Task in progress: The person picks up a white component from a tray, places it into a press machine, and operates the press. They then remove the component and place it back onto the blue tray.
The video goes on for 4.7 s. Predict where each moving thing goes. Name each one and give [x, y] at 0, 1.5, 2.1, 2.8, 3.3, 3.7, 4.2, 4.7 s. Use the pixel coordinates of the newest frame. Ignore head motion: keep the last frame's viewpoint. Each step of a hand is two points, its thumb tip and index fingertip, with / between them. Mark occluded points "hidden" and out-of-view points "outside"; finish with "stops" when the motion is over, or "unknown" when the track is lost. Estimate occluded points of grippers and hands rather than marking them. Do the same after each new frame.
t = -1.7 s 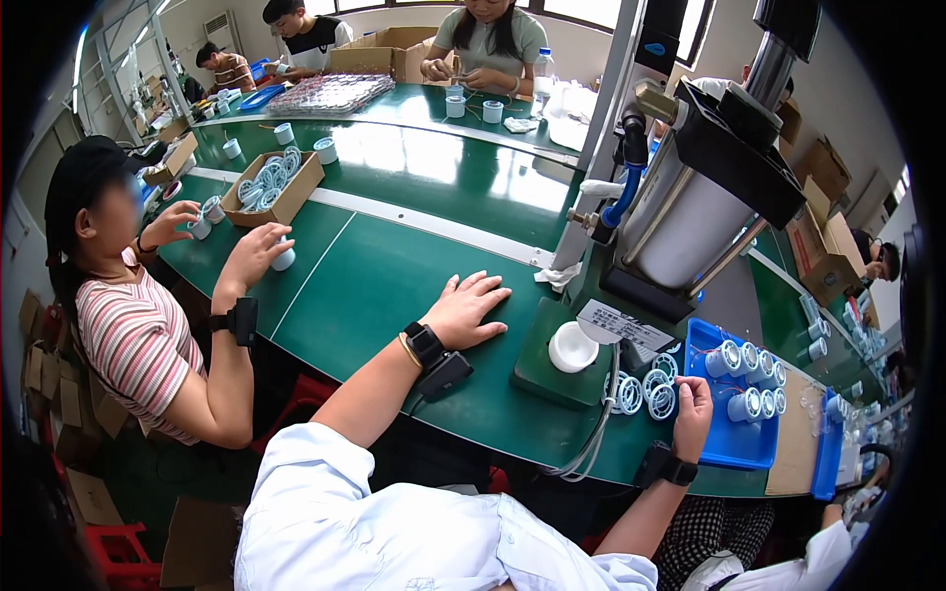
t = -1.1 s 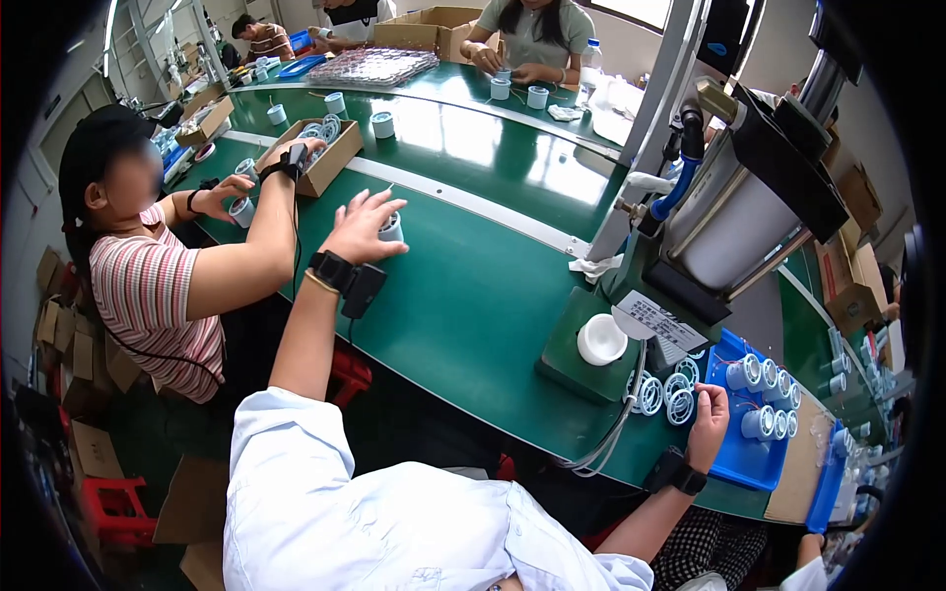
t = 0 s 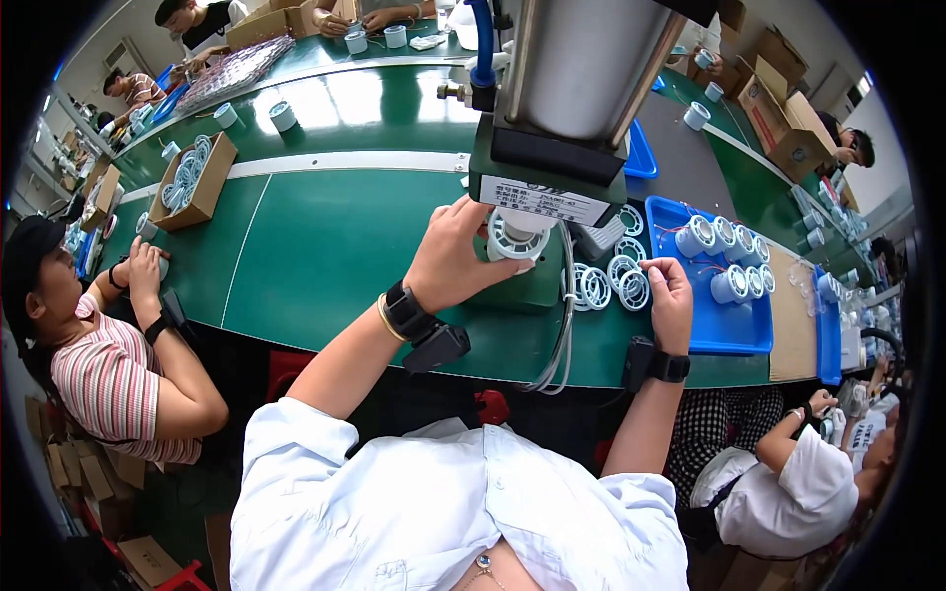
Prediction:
white cylindrical component with wires: [516, 236] [666, 246] [711, 268] stops
white cylindrical component with wires: [116, 264] [116, 264] [116, 264] [116, 264] [292, 239] [465, 219] [524, 237] [520, 242]
left hand: [517, 269]/[500, 213] [427, 253]/[430, 211] [426, 254]/[427, 213] [417, 239]/[416, 211] [320, 253]/[306, 216] [485, 251]/[470, 200] [519, 260]/[504, 224] [446, 241]/[434, 205]
right hand: [654, 268]/[645, 268] [645, 258]/[672, 230] [707, 284]/[731, 256] [657, 272]/[650, 273] [656, 273]/[649, 273] [652, 272]/[645, 272] [618, 265]/[614, 248] [582, 262]/[587, 230]

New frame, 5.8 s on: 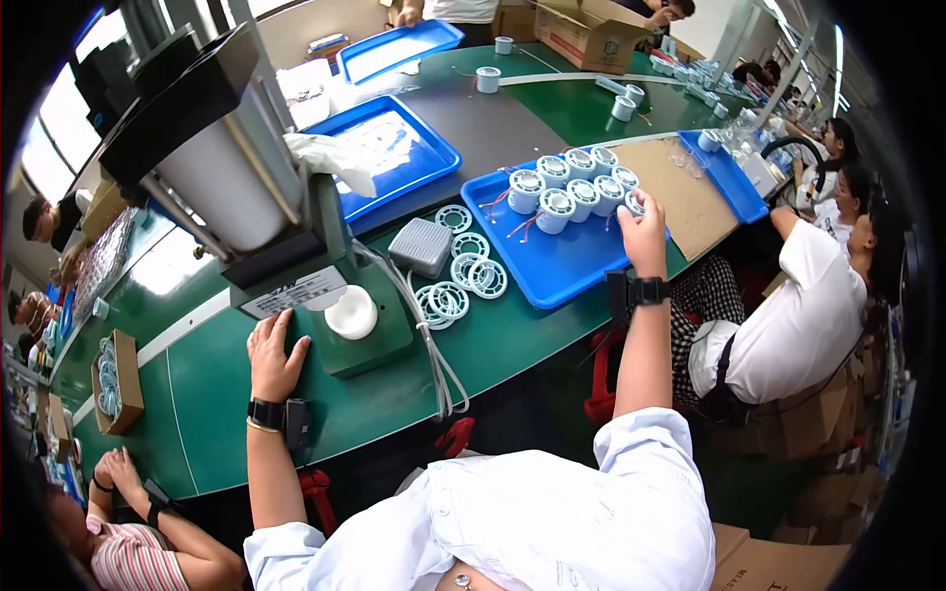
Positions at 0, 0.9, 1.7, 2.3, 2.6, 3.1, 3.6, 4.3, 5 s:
white cylindrical component with wires: [636, 204] [629, 225] stops
white cylindrical component with wires: hidden hidden [320, 304] [370, 299] [370, 299] [412, 264] [611, 234] [578, 226] [578, 226]
left hand: [306, 340]/[290, 309] [228, 350]/[207, 329] [345, 322]/[316, 284] [340, 314]/[322, 284] [316, 323]/[297, 297] [327, 324]/[310, 296] [312, 329]/[299, 301] [327, 322]/[308, 293] [328, 329]/[319, 297]
right hand: [621, 213]/[633, 197] [516, 236]/[510, 240] [508, 238]/[502, 243] [458, 265]/[445, 248] [453, 274]/[441, 254] [384, 294]/[384, 264] [599, 249]/[616, 215] [492, 247]/[488, 249] [496, 250]/[494, 254]

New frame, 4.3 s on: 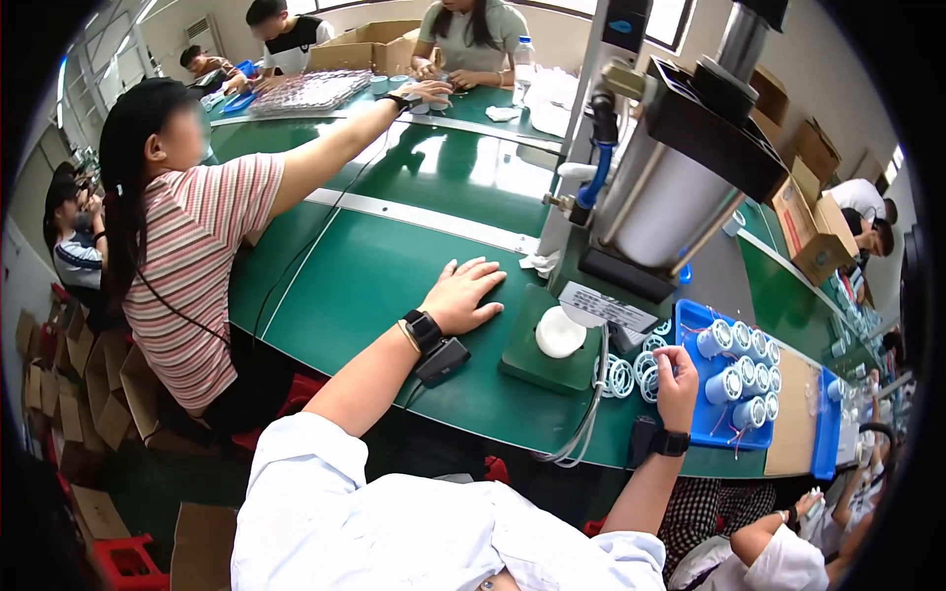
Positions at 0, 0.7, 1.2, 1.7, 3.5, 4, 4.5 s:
left hand: [495, 308]/[497, 273] [493, 314]/[504, 284] [494, 312]/[495, 293] [496, 316]/[488, 306] stops

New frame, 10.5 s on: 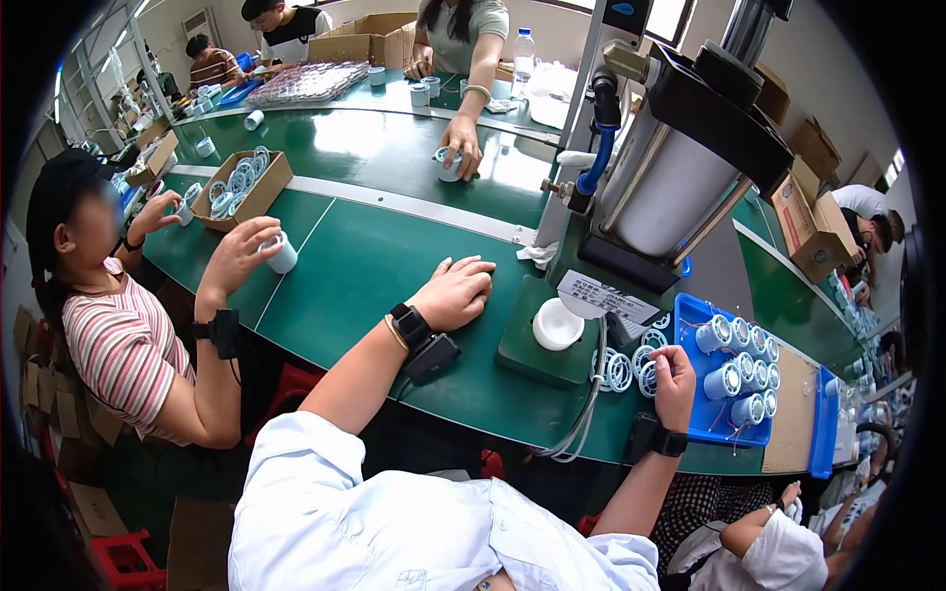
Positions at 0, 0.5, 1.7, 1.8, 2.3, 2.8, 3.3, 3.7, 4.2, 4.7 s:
white cylindrical component with wires: [278, 253] [278, 253] [558, 313] [561, 314] [554, 321] [556, 322] [688, 350] [714, 361] stops
white cylindrical component with wires: [182, 211] [182, 211] [182, 211] [182, 211] [182, 211] [182, 211] [182, 211] [182, 211] [182, 211] [345, 280]
left hand: [481, 298]/[481, 294] [444, 282]/[444, 273] [555, 337]/[555, 291] [558, 339]/[559, 294] [498, 291]/[504, 268] [487, 311]/[494, 277] [471, 308]/[483, 274] [471, 308]/[481, 272] [476, 291]/[483, 268] [350, 295]/[352, 250]
right hand: [661, 355]/[655, 359] [660, 355]/[655, 359] [672, 368]/[665, 368] [673, 367]/[666, 367] [623, 356]/[625, 330] [567, 350]/[582, 326] [673, 365]/[700, 339] [709, 380]/[736, 360] [671, 387]/[666, 384] [659, 374]/[654, 374]

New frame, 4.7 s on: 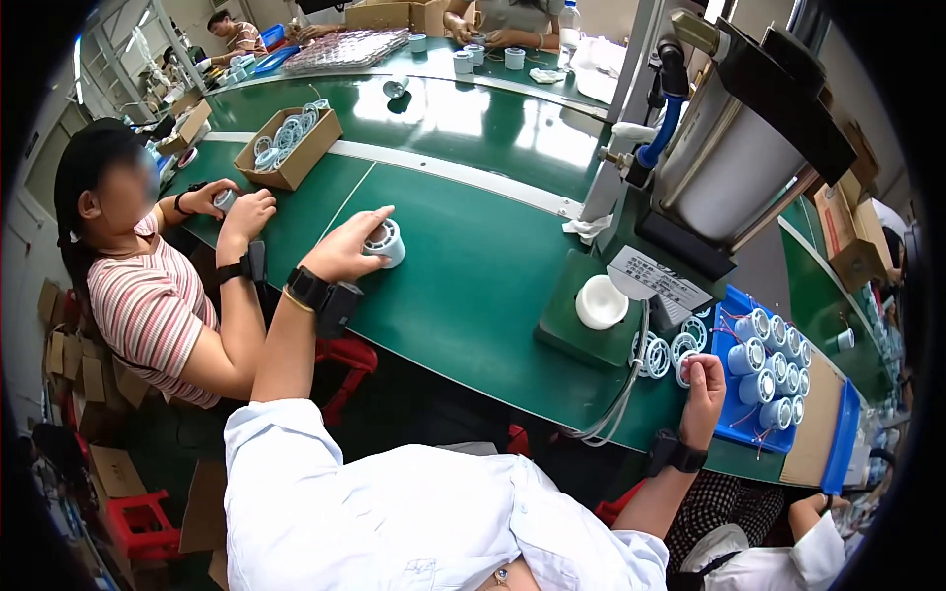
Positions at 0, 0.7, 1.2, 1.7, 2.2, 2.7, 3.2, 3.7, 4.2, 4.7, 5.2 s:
white cylindrical component with wires: [384, 242] [598, 281] [605, 291] [597, 298] [585, 289] [713, 356] [739, 346] stops
white cylindrical component with wires: [225, 199] [225, 199] [225, 199] [225, 199] [225, 199] [225, 199] [225, 199] [225, 199] [225, 199] [461, 247] [526, 309]
left hand: [388, 258]/[393, 213] [604, 315]/[603, 258] [606, 321]/[602, 273] [520, 271]/[517, 234] [507, 268]/[515, 232] [502, 268]/[514, 233] [503, 268]/[513, 235] [522, 276]/[527, 239] [522, 277]/[530, 244] [453, 270]/[456, 236] [505, 324]/[532, 268]
right hand: [695, 364]/[690, 364] [693, 356]/[689, 352] [673, 337]/[679, 318] [659, 335]/[667, 312] [592, 299]/[615, 260] [710, 368]/[745, 344] [752, 408]/[774, 387] [704, 355]/[700, 349] [689, 352]/[686, 349] [699, 355]/[696, 351] [699, 354]/[696, 350]

